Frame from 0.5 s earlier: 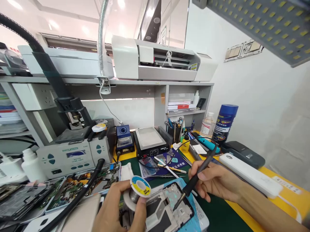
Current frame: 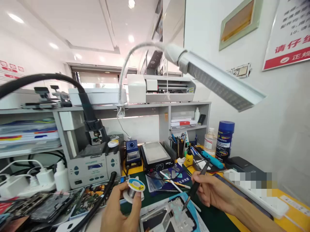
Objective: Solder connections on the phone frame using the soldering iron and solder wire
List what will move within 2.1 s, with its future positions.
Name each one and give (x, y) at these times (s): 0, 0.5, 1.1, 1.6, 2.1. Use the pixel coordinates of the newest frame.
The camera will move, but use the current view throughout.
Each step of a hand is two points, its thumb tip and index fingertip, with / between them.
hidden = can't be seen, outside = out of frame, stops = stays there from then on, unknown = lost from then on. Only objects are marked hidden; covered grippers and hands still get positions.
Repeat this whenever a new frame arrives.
black soldering iron: (196, 186) (159, 146) (133, 141) (129, 149) (129, 149)
solder wire spool: (134, 190) (107, 182) (96, 181) (111, 179) (117, 189)
left hand: (138, 189)/(130, 185) (110, 177)/(105, 179) (99, 175)/(99, 179) (108, 175)/(112, 178) (119, 181)/(122, 184)
right hand: (192, 176)/(194, 180) (154, 145)/(153, 146) (127, 144)/(130, 141) (127, 158)/(129, 158) (124, 189)/(128, 194)

